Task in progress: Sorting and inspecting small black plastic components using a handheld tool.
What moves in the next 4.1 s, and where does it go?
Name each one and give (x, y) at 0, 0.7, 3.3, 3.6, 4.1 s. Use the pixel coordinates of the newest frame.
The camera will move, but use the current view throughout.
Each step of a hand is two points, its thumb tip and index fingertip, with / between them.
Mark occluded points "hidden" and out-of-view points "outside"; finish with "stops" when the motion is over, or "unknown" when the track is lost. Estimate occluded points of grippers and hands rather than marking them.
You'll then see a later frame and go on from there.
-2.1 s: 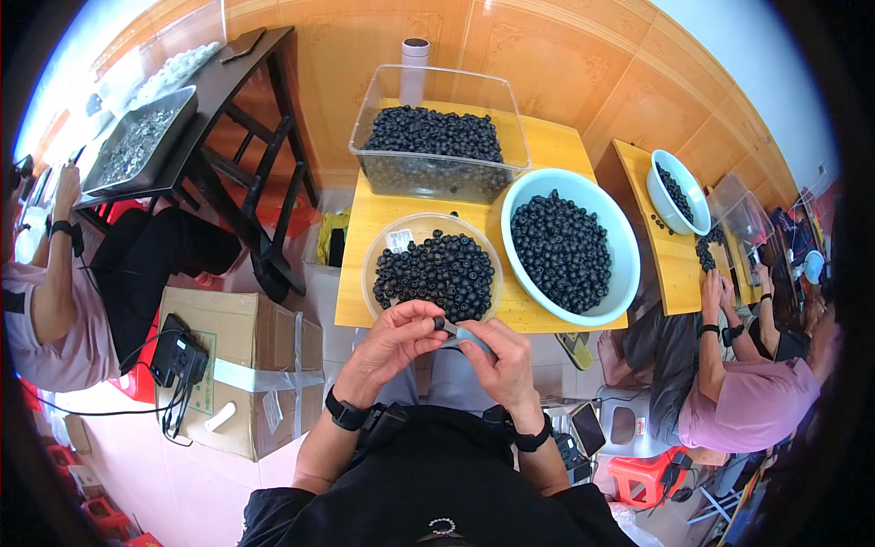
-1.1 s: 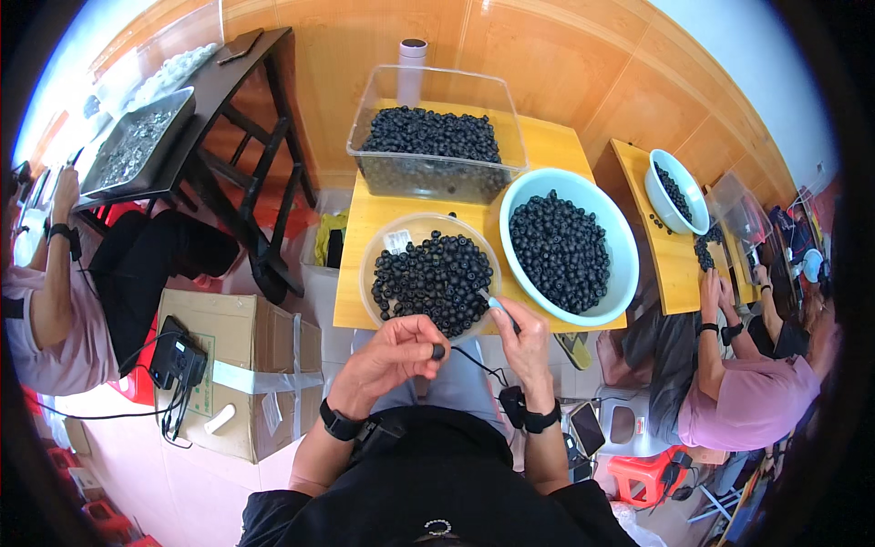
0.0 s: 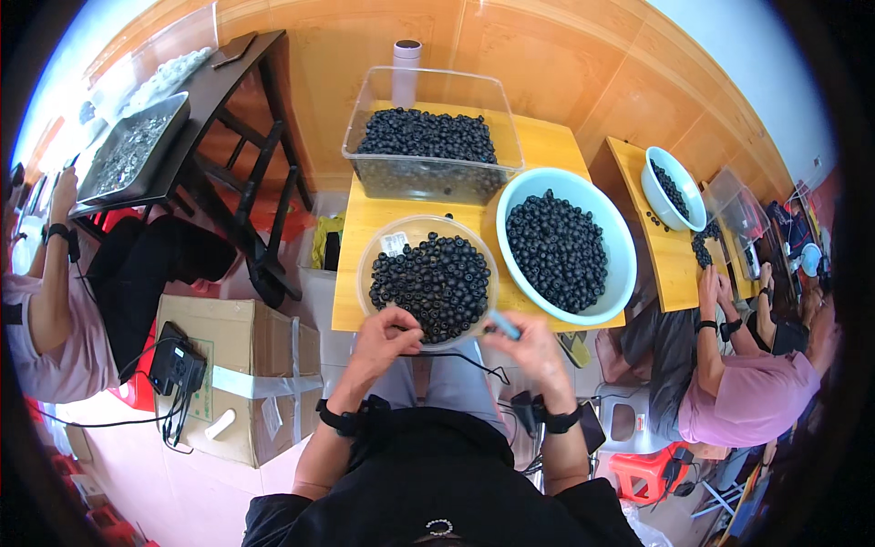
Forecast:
small blue-handled knife: (505, 325) (538, 320) (456, 346) (465, 352) (584, 271)
left hand: (421, 336)/(418, 328) (401, 290)/(400, 281) (429, 348)/(432, 329) (438, 351)/(443, 338) (416, 319)/(416, 311)
right hand: (488, 338)/(490, 323) (521, 319)/(521, 313) (437, 356)/(436, 341) (442, 365)/(446, 350) (562, 272)/(567, 256)

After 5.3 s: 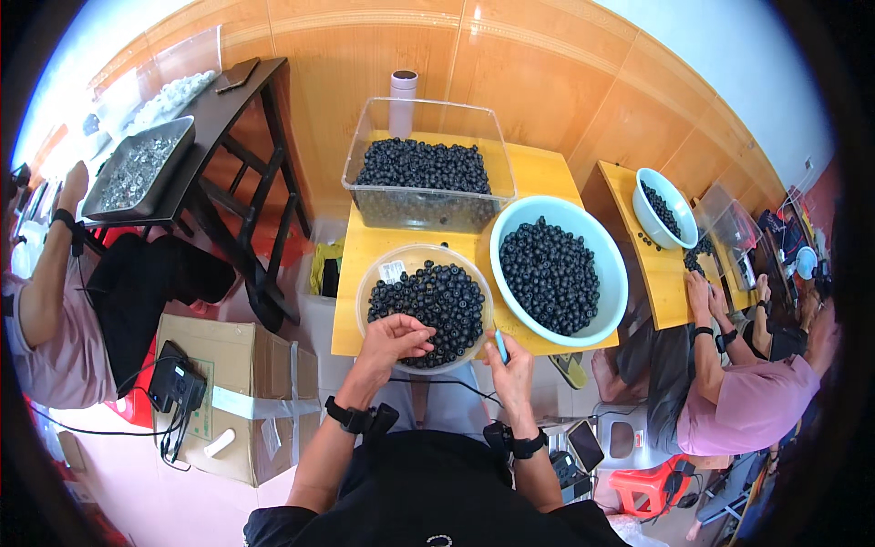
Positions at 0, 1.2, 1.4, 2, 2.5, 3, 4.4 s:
small blue-handled knife: (500, 345) (467, 348) (458, 353) (459, 355) (458, 355) (477, 345) (576, 301)
left hand: (424, 331)/(424, 329) (430, 334)/(440, 324) (430, 338)/(440, 329) (432, 341)/(438, 334) (429, 344)/(434, 337) (427, 349)/(430, 340) (425, 337)/(424, 327)
right hand: (490, 345)/(490, 333) (465, 355)/(468, 343) (456, 361)/(459, 348) (457, 362)/(459, 350) (456, 362)/(458, 350) (468, 350)/(470, 336) (557, 299)/(567, 281)

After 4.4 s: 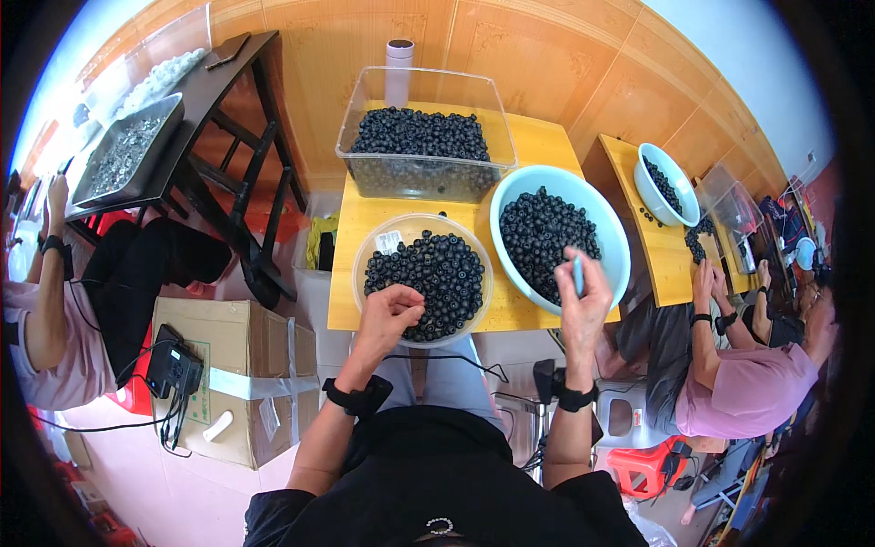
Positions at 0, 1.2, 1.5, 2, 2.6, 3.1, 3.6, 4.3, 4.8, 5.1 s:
small blue-handled knife: (578, 273) (514, 324) (477, 327) (460, 331) (458, 326) (467, 332) (454, 355) (539, 285) stops
small black plastic component: hidden (450, 302) (440, 312) (442, 318) (440, 317) (441, 332) (434, 360) hidden hidden hidden
left hand: (423, 310)/(422, 300) (445, 304)/(451, 297) (429, 312)/(443, 299) (430, 316)/(440, 308) (427, 316)/(430, 313) (430, 327)/(430, 321) (426, 354)/(427, 342) (401, 329)/(397, 322) (408, 335)/(406, 326) (409, 333)/(406, 325)
right hand: (559, 272)/(569, 253) (501, 324)/(503, 317) (466, 330)/(469, 316) (455, 339)/(457, 323) (457, 329)/(461, 315) (444, 340)/(449, 323) (430, 370)/(435, 356) (533, 293)/(541, 285) stops

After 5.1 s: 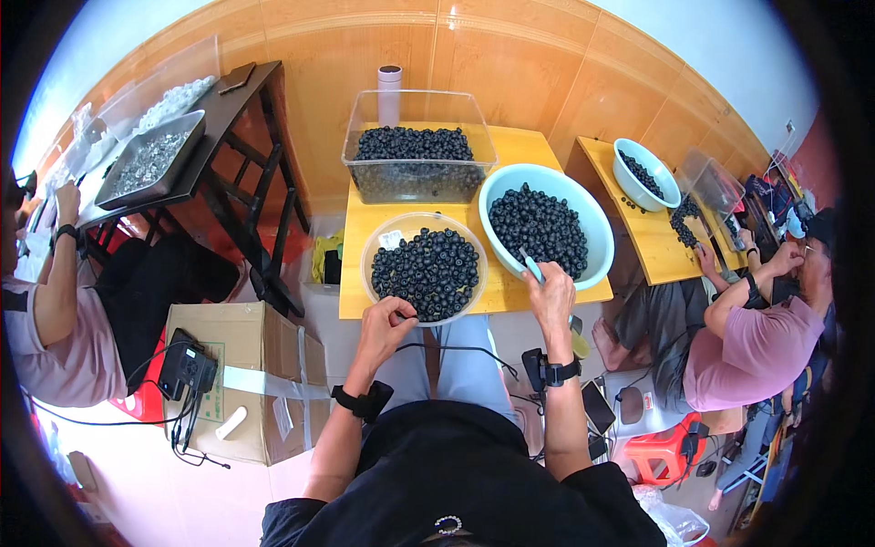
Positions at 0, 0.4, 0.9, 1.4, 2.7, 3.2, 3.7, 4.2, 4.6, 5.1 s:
small blue-handled knife: (533, 268) (498, 298) (482, 292) (489, 296) (501, 313) (495, 312) (497, 296) (479, 292) (465, 298) (462, 297)
small black plastic component: hidden hidden hidden hidden (404, 288) (396, 301) (409, 290) (442, 284) stops
left hand: (414, 322)/(411, 314) (369, 300)/(356, 286) (379, 313)/(367, 284) (381, 312)/(364, 278) (401, 286)/(404, 286) (387, 295)/(389, 291) (400, 291)/(405, 280) (433, 282)/(441, 273) stops
right hand: (529, 275)/(534, 271) (488, 297)/(498, 281) (473, 301)/(474, 281) (477, 301)/(483, 278) (487, 309)/(490, 296) (483, 310)/(485, 296) (489, 303)/(491, 290) (474, 299)/(472, 282) (463, 308)/(463, 287) (460, 307)/(460, 287)

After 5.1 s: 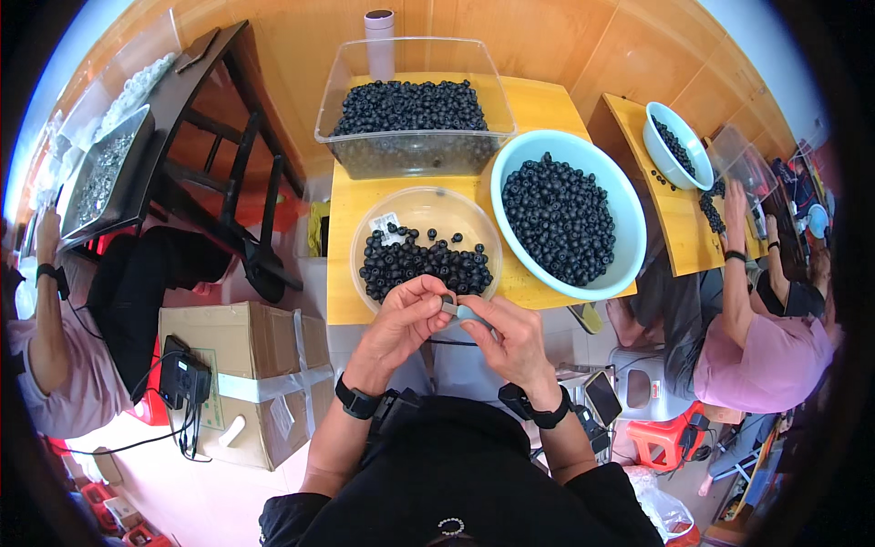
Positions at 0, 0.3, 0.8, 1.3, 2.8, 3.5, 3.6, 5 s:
small blue-handled knife: (468, 313) (486, 275) (464, 316) (478, 304) (531, 303) (473, 317) (473, 317) (491, 312)
small black plastic component: (447, 299) (450, 327) (447, 302) (449, 313) hidden hidden hidden hidden
small black plastic component: hidden hidden hidden hidden (450, 281) (453, 306) (452, 308) (454, 321)
left hand: (435, 299)/(441, 289) (439, 315)/(444, 306) (433, 302)/(435, 292) (439, 311)/(440, 301) (441, 286)/(442, 271) (437, 303)/(447, 291) (438, 304)/(447, 293) (440, 319)/(439, 306)
right hand: (465, 325)/(466, 301) (483, 296)/(488, 278) (466, 326)/(464, 304) (472, 315)/(474, 292) (520, 303)/(524, 290) (468, 329)/(471, 307) (468, 329)/(471, 307) (477, 315)/(479, 297)

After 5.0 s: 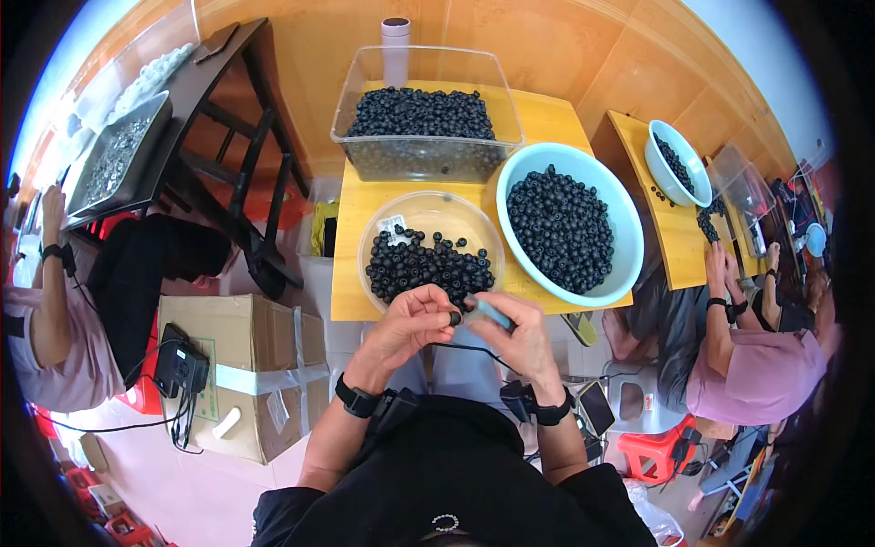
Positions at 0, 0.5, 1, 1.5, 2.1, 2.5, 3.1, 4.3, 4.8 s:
small blue-handled knife: (491, 312) (477, 331) (566, 258) (568, 264) (530, 286) (476, 313) (478, 316) (475, 313) (474, 335)
small black plastic component: hidden hidden hidden hidden (460, 290) (457, 299) (458, 305) (453, 321) (453, 339)
left hand: (441, 316)/(440, 304) (446, 337)/(444, 320) (441, 297)/(441, 289) (475, 292)/(478, 280) (454, 292)/(461, 278) (444, 299)/(451, 288) (446, 306)/(446, 297) (444, 319)/(440, 309) (446, 339)/(446, 325)
right hand: (477, 314)/(479, 297) (453, 344)/(453, 331) (548, 262)/(553, 244) (547, 262)/(549, 255) (519, 292)/(524, 287) (471, 319)/(476, 310) (474, 323)/(477, 313) (449, 328)/(455, 316) (452, 345)/(453, 335)

